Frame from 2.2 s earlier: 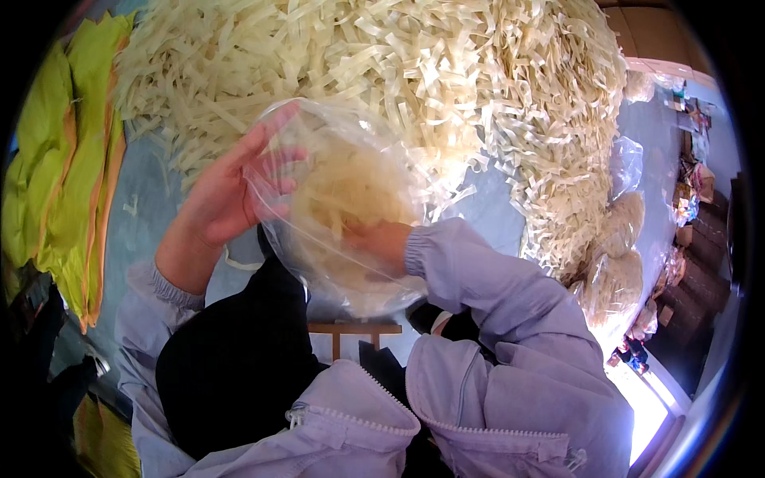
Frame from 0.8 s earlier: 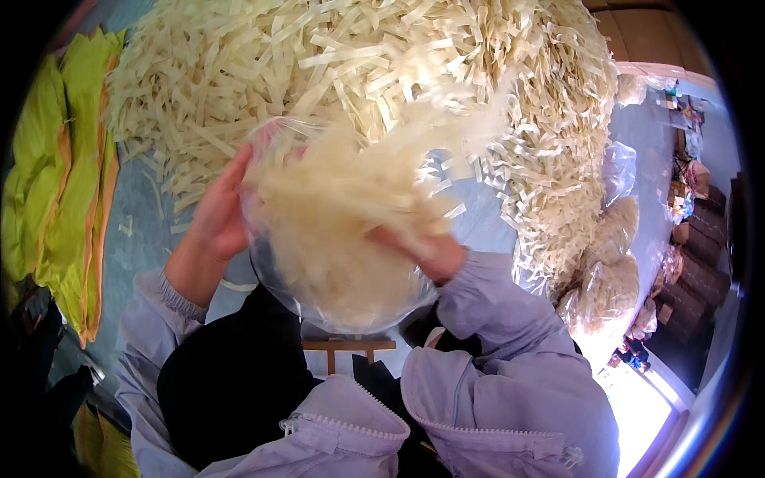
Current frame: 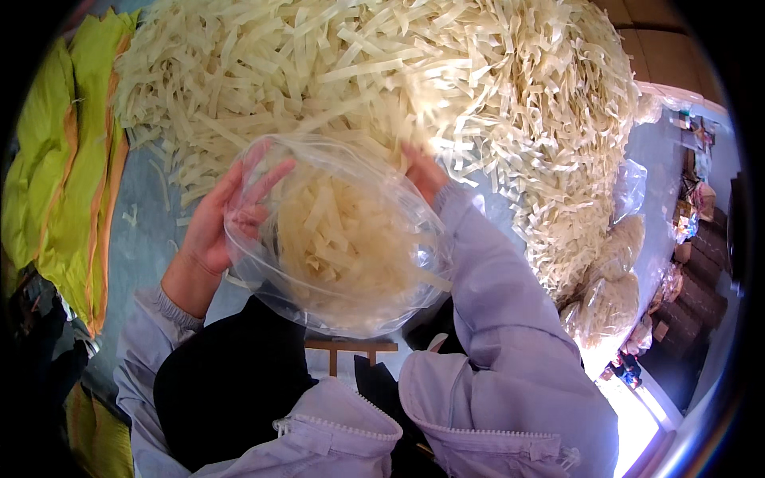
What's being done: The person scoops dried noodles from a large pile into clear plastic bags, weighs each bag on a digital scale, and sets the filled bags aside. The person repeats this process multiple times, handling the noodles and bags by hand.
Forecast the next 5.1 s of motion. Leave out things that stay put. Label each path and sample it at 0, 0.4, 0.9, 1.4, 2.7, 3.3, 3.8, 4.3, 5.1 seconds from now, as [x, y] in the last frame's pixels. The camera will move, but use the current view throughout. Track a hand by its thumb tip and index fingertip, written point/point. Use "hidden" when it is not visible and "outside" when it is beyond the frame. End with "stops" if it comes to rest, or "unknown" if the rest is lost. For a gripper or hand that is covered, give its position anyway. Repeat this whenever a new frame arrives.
clear plastic bag of dried noodles: [343, 237] [341, 232] [346, 249] [346, 230] [357, 241] [330, 239] [324, 218] [335, 221] [336, 257]
handful of dried noodles: hidden [372, 100] [385, 184] hidden hidden hidden hidden hidden hidden
handful of dried noodles: hidden hidden hidden hidden hidden hidden [367, 23] [407, 55] [347, 235]
left hand: [238, 164]/[265, 146] [243, 155]/[266, 138] [255, 150]/[287, 131] [230, 150]/[261, 130] [265, 149]/[298, 128] [211, 162]/[251, 139] [221, 154]/[257, 136] [228, 144]/[260, 124] [234, 178]/[276, 161]
right hand: [407, 143]/[397, 141] [419, 64]/[405, 61] [384, 235]/[371, 201] [464, 115]/[453, 114] [396, 195]/[396, 169] [392, 265]/[357, 219] outside [451, 53]/[435, 42] [355, 303]/[334, 251]

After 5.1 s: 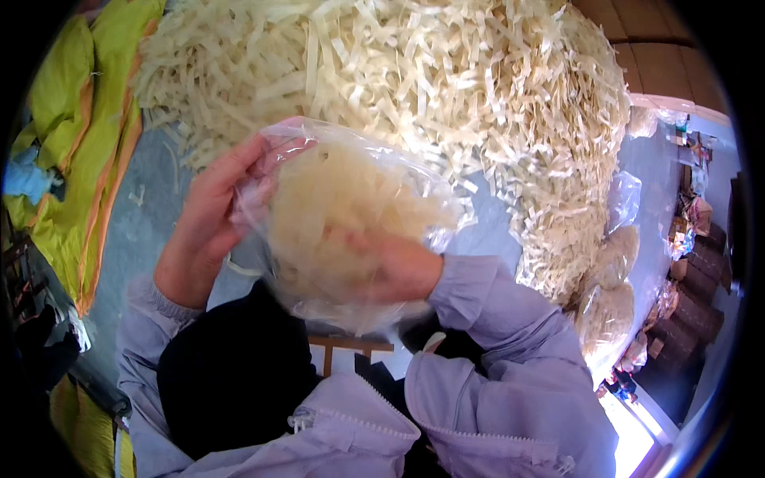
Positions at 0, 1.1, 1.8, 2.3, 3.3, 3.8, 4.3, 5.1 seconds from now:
clear plastic bag of dried noodles: [344, 225] [341, 230] [349, 214] [353, 223] [360, 196] [346, 209] [348, 234] [470, 440]
handful of dried noodles: hidden hidden [417, 53] [349, 171] hidden hidden hidden hidden
handful of dried noodles: hidden hidden hidden hidden [467, 45] [353, 178] hidden hidden
left hand: [257, 141]/[294, 134] [269, 161]/[302, 170] [258, 139]/[292, 137] [264, 120]/[300, 116] [263, 121]/[300, 121] [263, 110]/[304, 111] [246, 147]/[285, 139] outside/[364, 475]
right hand: [357, 283]/[339, 230] [446, 120]/[448, 100] [454, 33]/[442, 28] [384, 231]/[388, 173] [478, 40]/[472, 36] [387, 216]/[389, 151] [435, 257]/[438, 244] [558, 391]/[565, 381]

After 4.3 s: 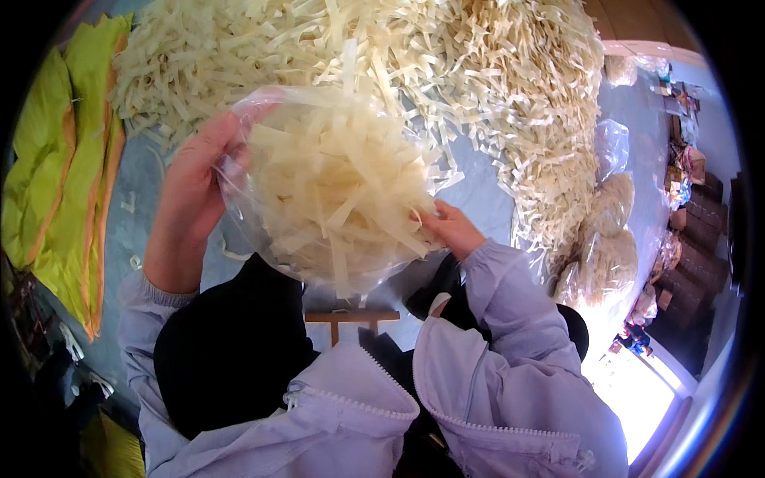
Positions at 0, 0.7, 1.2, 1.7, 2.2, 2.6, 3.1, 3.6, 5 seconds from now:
clear plastic bag of dried noodles: [330, 191] [479, 379] [420, 258] [495, 162] [483, 229] [461, 188] [412, 183] [382, 159] [429, 127]
left hand: [222, 115]/[258, 106] outside/[362, 423] [360, 100]/[385, 108] outside [351, 149]/[353, 135] [364, 136]/[381, 91] [359, 164]/[377, 155] [332, 150]/[354, 134] [354, 131]/[363, 81]
right hand: [423, 209]/[424, 199] [567, 329]/[574, 317] [536, 191]/[534, 190] [616, 138]/[609, 129] [594, 230]/[598, 221] [530, 158]/[542, 118] [357, 29]/[369, 38] outside [463, 14]/[504, 2]

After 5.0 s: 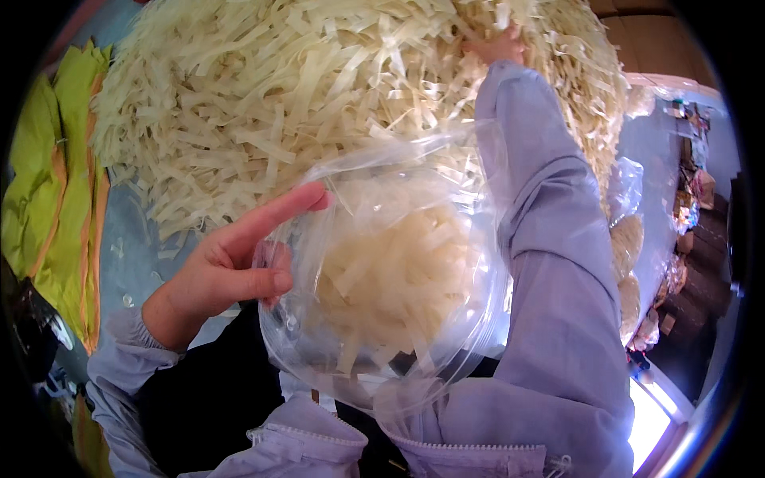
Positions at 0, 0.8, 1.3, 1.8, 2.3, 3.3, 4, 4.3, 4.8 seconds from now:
clear plastic bag of dried noodles: [385, 265] [409, 294] [418, 289] [507, 305] [454, 250] [517, 315] [477, 282] [483, 273] [516, 303]
handful of dried noodles: [488, 24] [591, 88] hidden hidden hidden hidden hidden hidden hidden
handful of dried noodles: hidden hidden hidden hidden [535, 217] [602, 206] hidden hidden hidden
handful of dried noodles: hidden hidden hidden hidden hidden hidden hidden [504, 126] [574, 143]
left hand: [287, 284]/[308, 193] [304, 305]/[341, 199] [292, 319]/[307, 147] [396, 446]/[387, 259] [397, 395]/[330, 194] [499, 391]/[488, 201] [410, 423]/[334, 210] [416, 423]/[335, 207] [432, 420]/[425, 234]
right hand: [468, 45]/[517, 30] [587, 146]/[604, 113] [490, 256]/[493, 208] [581, 243]/[571, 239] [558, 221]/[545, 213] [579, 285]/[573, 206] [531, 173]/[518, 176] [529, 131]/[523, 129] [584, 156]/[576, 143]

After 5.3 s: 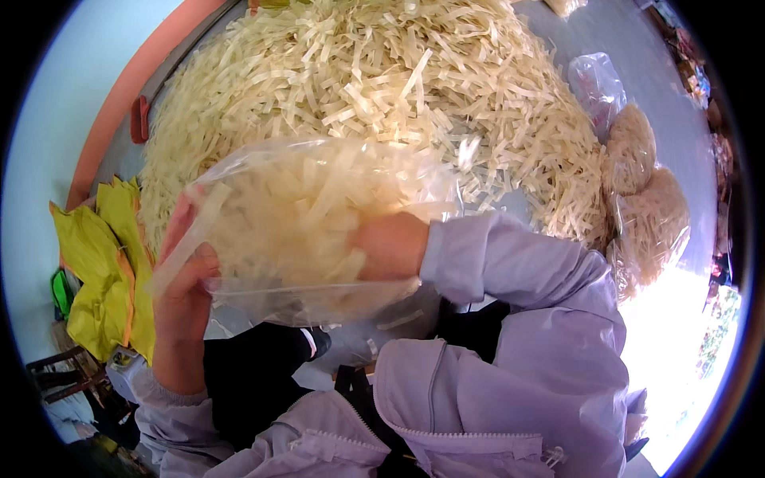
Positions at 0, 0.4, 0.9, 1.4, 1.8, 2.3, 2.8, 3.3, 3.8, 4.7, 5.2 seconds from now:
clear plastic bag of dried noodles: [317, 229] [346, 241] [328, 227] [312, 224] [318, 230] [338, 222] [320, 229] [327, 233] [330, 230] [336, 237] [332, 239]
handful of dried noodles: hidden hidden [364, 105] [349, 83] [303, 146] hidden hidden hidden hidden hidden hidden
handful of dried noodles: hidden hidden hidden hidden hidden hidden hidden hidden [473, 150] [310, 181] hidden
left hand: [214, 260]/[196, 192] [221, 302]/[197, 219] [212, 287]/[193, 216] [209, 282]/[195, 213] [215, 266]/[199, 191] [211, 270]/[193, 193] [206, 257]/[186, 183] [212, 275]/[192, 201] [214, 271]/[193, 201] [230, 274]/[206, 197] [215, 304]/[187, 228]
right hand: [366, 256]/[356, 244] [461, 137]/[451, 139] [382, 99]/[390, 100] [371, 55]/[365, 55] [309, 197]/[303, 149] [555, 195]/[551, 199] [565, 198]/[575, 204] [488, 173]/[497, 156] [488, 132]/[511, 144] [318, 219]/[308, 192] [487, 205]/[491, 217]

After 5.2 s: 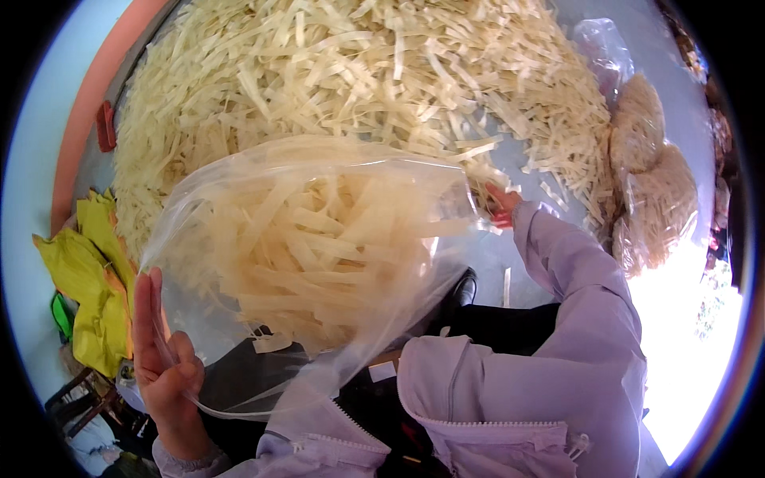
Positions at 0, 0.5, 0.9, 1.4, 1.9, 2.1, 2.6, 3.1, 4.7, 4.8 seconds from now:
clear plastic bag of dried noodles: [308, 263] [294, 252] [289, 265] [282, 288] [299, 245] [293, 233] [292, 234] [310, 272] [307, 431] [309, 411]
handful of dried noodles: hidden [355, 81] [360, 53] hidden hidden hidden hidden hidden hidden hidden
handful of dried noodles: hidden hidden hidden hidden hidden hidden [388, 45] [395, 86] hidden hidden
left hand: [190, 370]/[142, 281] [186, 360]/[145, 275] [191, 366]/[153, 276] [194, 372]/[152, 283] [192, 357]/[153, 268] [188, 342]/[155, 261] [187, 346]/[155, 261] [175, 403]/[139, 321] [175, 438]/[132, 393] [169, 414]/[133, 363]
right hand: [486, 179]/[489, 190] [376, 64]/[377, 67] [390, 32]/[387, 30] [321, 275]/[314, 244] [440, 47]/[437, 14] [433, 41]/[429, 6] [408, 57]/[406, 28] [412, 114]/[423, 77] [472, 379]/[480, 368] [489, 359]/[498, 350]

